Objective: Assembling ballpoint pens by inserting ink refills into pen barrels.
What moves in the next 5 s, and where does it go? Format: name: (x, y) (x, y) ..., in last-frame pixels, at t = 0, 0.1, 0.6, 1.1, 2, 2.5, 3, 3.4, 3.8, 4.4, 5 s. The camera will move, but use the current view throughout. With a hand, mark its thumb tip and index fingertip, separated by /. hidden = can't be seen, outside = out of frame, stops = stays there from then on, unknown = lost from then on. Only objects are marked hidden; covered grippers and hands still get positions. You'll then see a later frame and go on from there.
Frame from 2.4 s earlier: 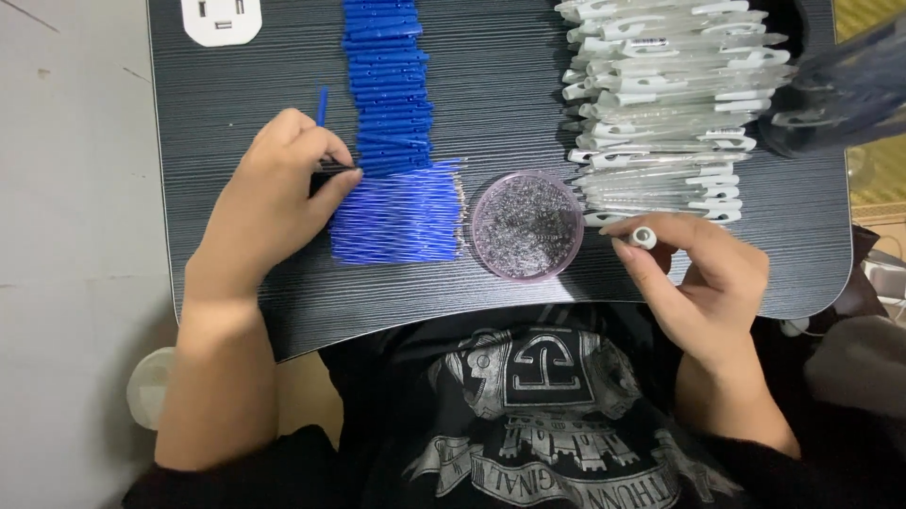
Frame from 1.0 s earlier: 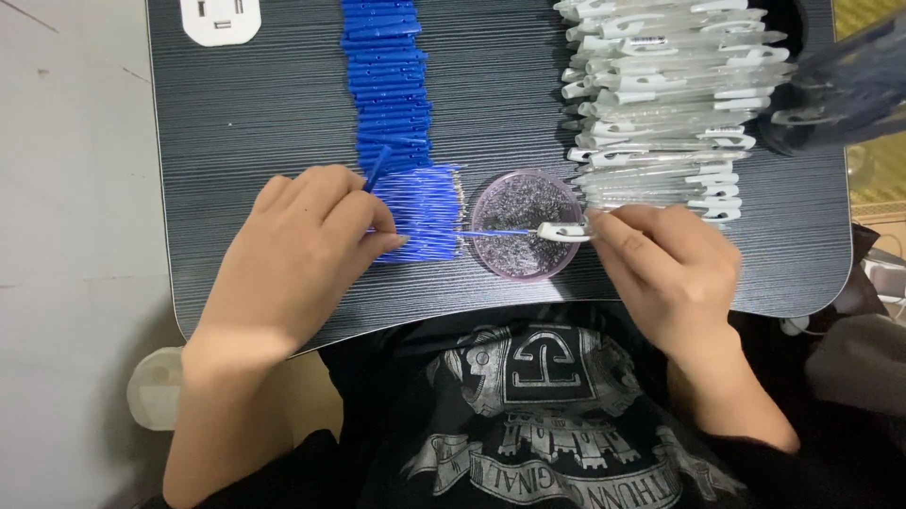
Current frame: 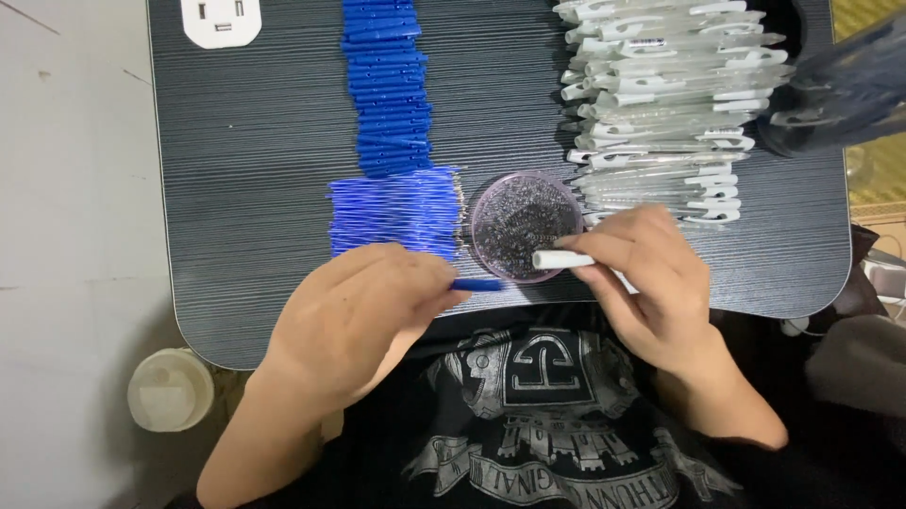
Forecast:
clear pen barrel with white clip: (592, 260) (592, 257) (569, 274) (563, 292) hidden hidden hidden hidden hidden hidden hidden
blue pen plunger: (476, 286) (487, 276) (488, 277) (515, 299) hidden hidden hidden hidden hidden hidden hidden
clear pen barrel with white clip: hidden hidden (651, 222) (651, 222) (651, 222) (651, 222) (651, 222) (644, 237) (663, 239) (618, 240) (688, 232)
left hand: (455, 290)/(442, 277) (458, 289)/(446, 280) (448, 283)/(463, 277) (489, 316)/(497, 291) (485, 304)/(482, 299) (472, 297)/(476, 298) (467, 288)/(471, 297) (517, 224)/(512, 227) (536, 191)/(528, 190) (531, 257)/(542, 224) (371, 146)/(376, 173)
right hand: (577, 267)/(571, 245) (581, 270)/(572, 240) (563, 281)/(550, 245) (560, 299)/(538, 262) unknown

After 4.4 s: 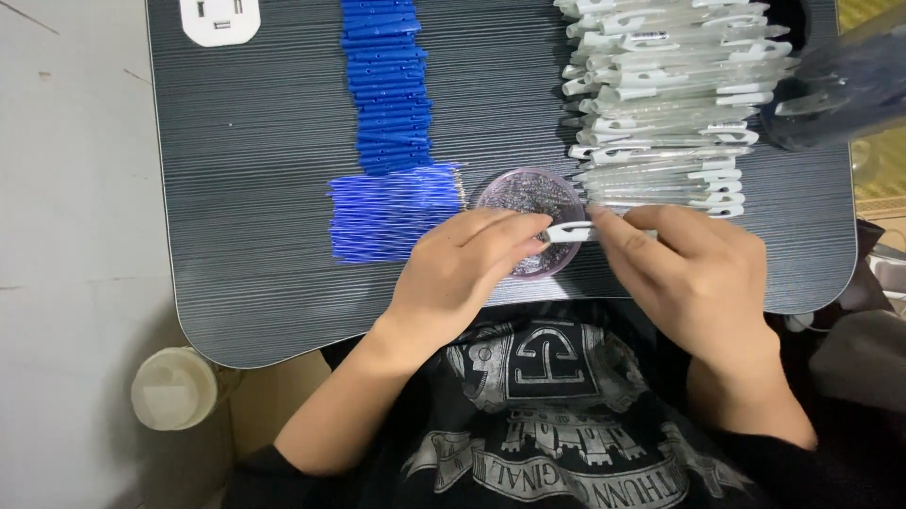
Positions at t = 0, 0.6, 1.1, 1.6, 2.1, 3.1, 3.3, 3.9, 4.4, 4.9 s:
clear pen barrel with white clip: (616, 233) (686, 224) (651, 219) (652, 220) (651, 228) (583, 219) (570, 222) (574, 252) (588, 251) (568, 266)
thin blue ink refill: hidden hidden hidden hidden (407, 177) (456, 223) (481, 230) (558, 257) hidden hidden
blue pen plunger: hidden hidden hidden (318, 129) (318, 134) (362, 168) (401, 174) (366, 184) (483, 262) (501, 269)
left hand: (530, 253)/(541, 220) (369, 143)/(374, 169) (405, 140)/(387, 131) (351, 182)/(344, 182) (346, 184)/(340, 192) (388, 224)/(370, 224) (418, 224)/(397, 230) (369, 219)/(416, 189) (459, 271)/(458, 259) (477, 289)/(477, 270)
right hand: (604, 221)/(596, 211) (655, 229)/(662, 235) (628, 226)/(619, 225) (632, 229)/(628, 237) (629, 235)/(629, 235) (585, 209)/(583, 209) (572, 211)/(573, 214) (544, 261)/(552, 245) (559, 259)/(554, 219) (550, 254)/(539, 232)

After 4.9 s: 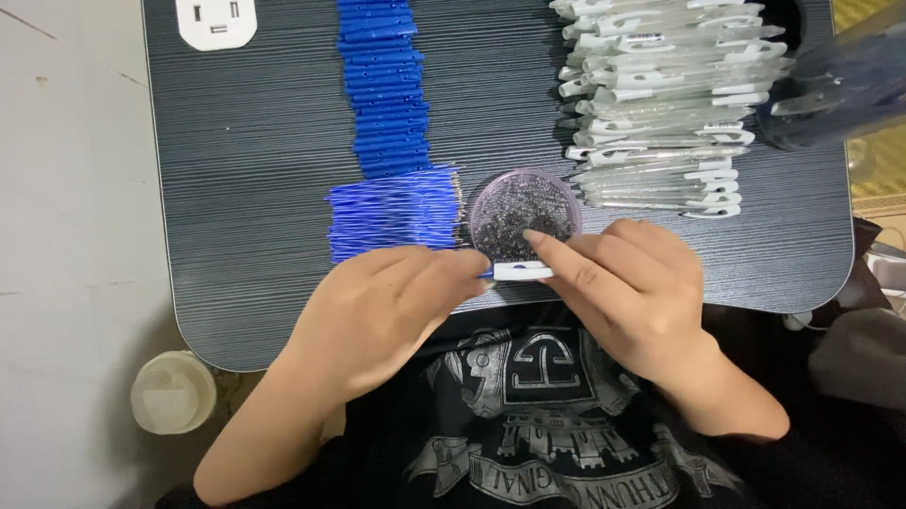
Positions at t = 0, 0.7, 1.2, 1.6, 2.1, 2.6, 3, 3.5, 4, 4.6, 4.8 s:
clear pen barrel with white clip: (563, 270) (575, 283) (555, 283) (535, 310) hidden hidden hidden hidden hidden hidden hidden
blue pen plunger: (498, 271) (508, 282) (499, 281) (518, 306) hidden hidden hidden hidden hidden hidden hidden
clear pen barrel with white clip: hidden hidden hidden hidden hidden hidden hidden (662, 202) (669, 208) (773, 220) (681, 213)
left hand: (475, 291)/(474, 272) (475, 279)/(442, 295) (493, 289)/(453, 289) (530, 331)/(501, 305) (467, 315)/(473, 301) (466, 311)/(470, 299) (495, 238)/(489, 240) (512, 234)/(506, 235) (512, 244)/(513, 243) (512, 247)/(505, 261) (516, 249)/(511, 241)
right hand: (547, 256)/(536, 234) (568, 252)/(551, 247) (540, 263)/(529, 250) (537, 293)/(528, 267) unknown

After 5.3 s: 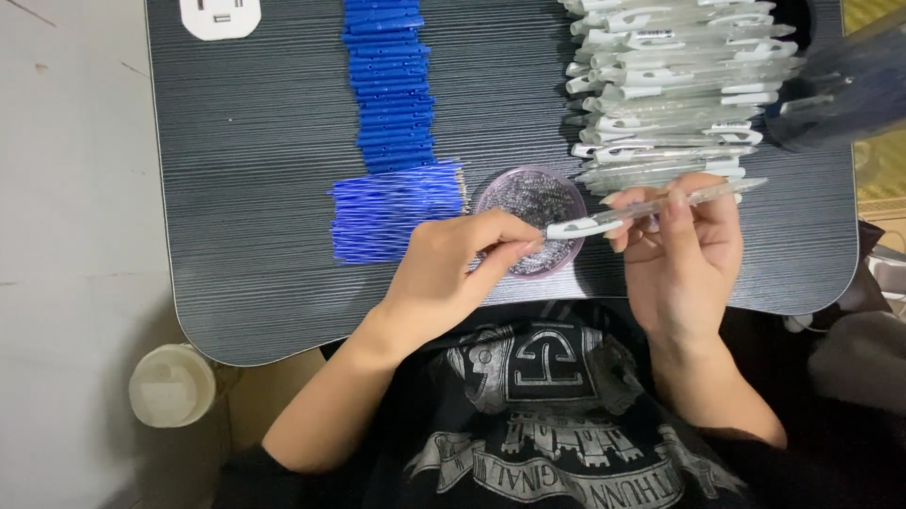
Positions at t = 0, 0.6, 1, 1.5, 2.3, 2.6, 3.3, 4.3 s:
clear pen barrel with white clip: (657, 206) (689, 222) (772, 207) (634, 204) (641, 207) (633, 204) (606, 204) (570, 251)
thin blue ink refill: hidden hidden (408, 176) (439, 197) hidden hidden (606, 204) (579, 252)
blue pen plunger: hidden hidden hidden hidden hidden (409, 164) (488, 209) (493, 253)
left hand: (527, 246)/(539, 246) (464, 234)/(457, 218) (360, 181)/(356, 180) (374, 198)/(370, 205) (395, 165)/(398, 175) (389, 162)/(387, 174) (447, 214)/(446, 218) (469, 257)/(469, 259)
right hand: (673, 197)/(669, 200) (713, 200)/(697, 198) (788, 180)/(762, 188) (661, 200)/(656, 201) (663, 192)/(645, 192) (660, 195)/(645, 189) (639, 195)/(630, 200) (598, 250)/(590, 255)

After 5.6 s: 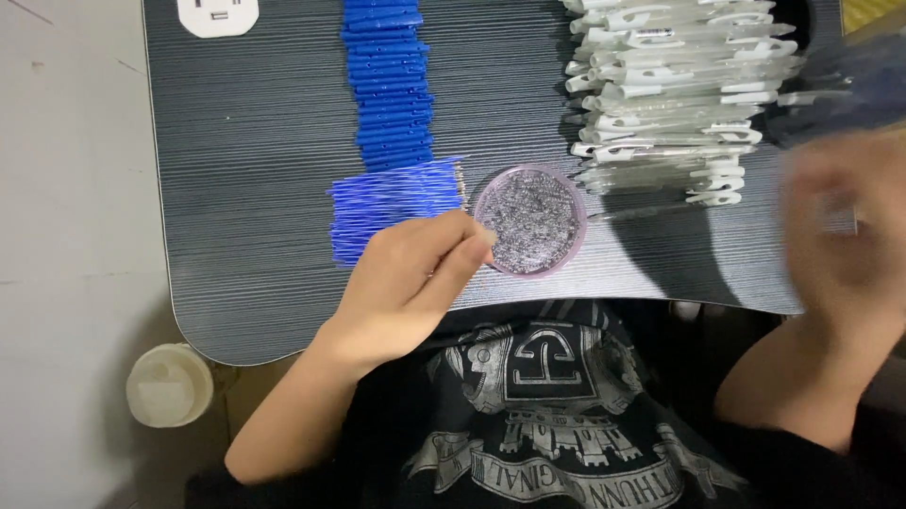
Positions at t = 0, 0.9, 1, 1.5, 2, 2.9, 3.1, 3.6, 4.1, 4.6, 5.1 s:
clear pen barrel with white clip: (662, 208) (749, 226) (738, 222) (680, 218) (676, 223) (674, 214) (672, 213) (636, 204) (577, 225) (627, 208) (617, 197)
thin blue ink refill: hidden hidden hidden hidden hidden (415, 170) (416, 171) (469, 209) (549, 241) (585, 219) (621, 197)
left hand: (480, 240)/(466, 276) (533, 220)/(533, 220) (533, 226)/(535, 220) (547, 260)/(547, 243) (427, 180)/(422, 188) (373, 178)/(354, 191) (372, 178)/(354, 191) (410, 208)/(391, 209) (467, 288)/(462, 169) (383, 161)/(370, 174) (406, 188)/(409, 183)
right hand: (743, 176)/(743, 191) (727, 216)/(743, 219) (730, 213)/(738, 218) (688, 207)/(682, 216) (691, 204)/(679, 207) (690, 193)/(676, 196) (687, 193)/(674, 197) (656, 201)/(648, 206) (618, 219)/(605, 213) (649, 204)/(637, 192) (641, 198)/(630, 197)

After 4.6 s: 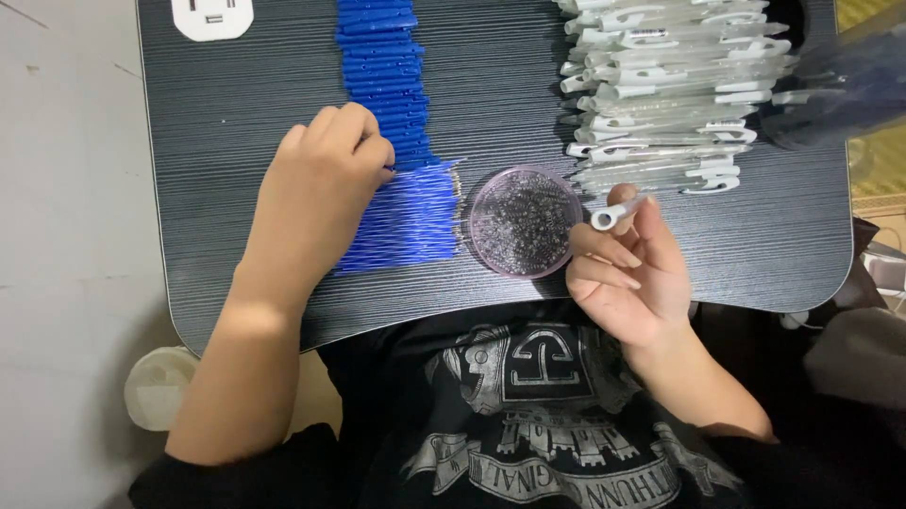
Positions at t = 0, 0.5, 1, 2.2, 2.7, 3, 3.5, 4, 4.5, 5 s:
clear pen barrel with white clip: (623, 209) (612, 199) (602, 211) (599, 311) hidden hidden hidden hidden hidden hidden
thin blue ink refill: (581, 221) (617, 199) (609, 211) (606, 312) hidden hidden hidden hidden hidden hidden
blue pen plunger: hidden (444, 180) (478, 214) (486, 299) hidden hidden hidden hidden hidden hidden
clear pen barrel with white clip: hidden hidden hidden hidden (656, 186) (656, 186) (650, 201) (646, 241) stops
pile of clear pen barrels: (670, 96) (670, 96) (670, 96) (670, 96) (670, 96) (670, 96) (670, 96) (667, 95) (665, 112) (666, 122)
left hand: (378, 164)/(365, 177) (401, 191)/(404, 187) (410, 221)/(435, 217) (446, 231)/(453, 294) (390, 232)/(438, 281) (394, 235)/(441, 280) (491, 237)/(475, 255) (534, 232)/(533, 222) (529, 239)/(524, 223) (520, 240)/(517, 226)
right hand: (645, 205)/(632, 194) (636, 199)/(625, 198) (620, 211)/(608, 210) (610, 318)/(608, 321) unknown

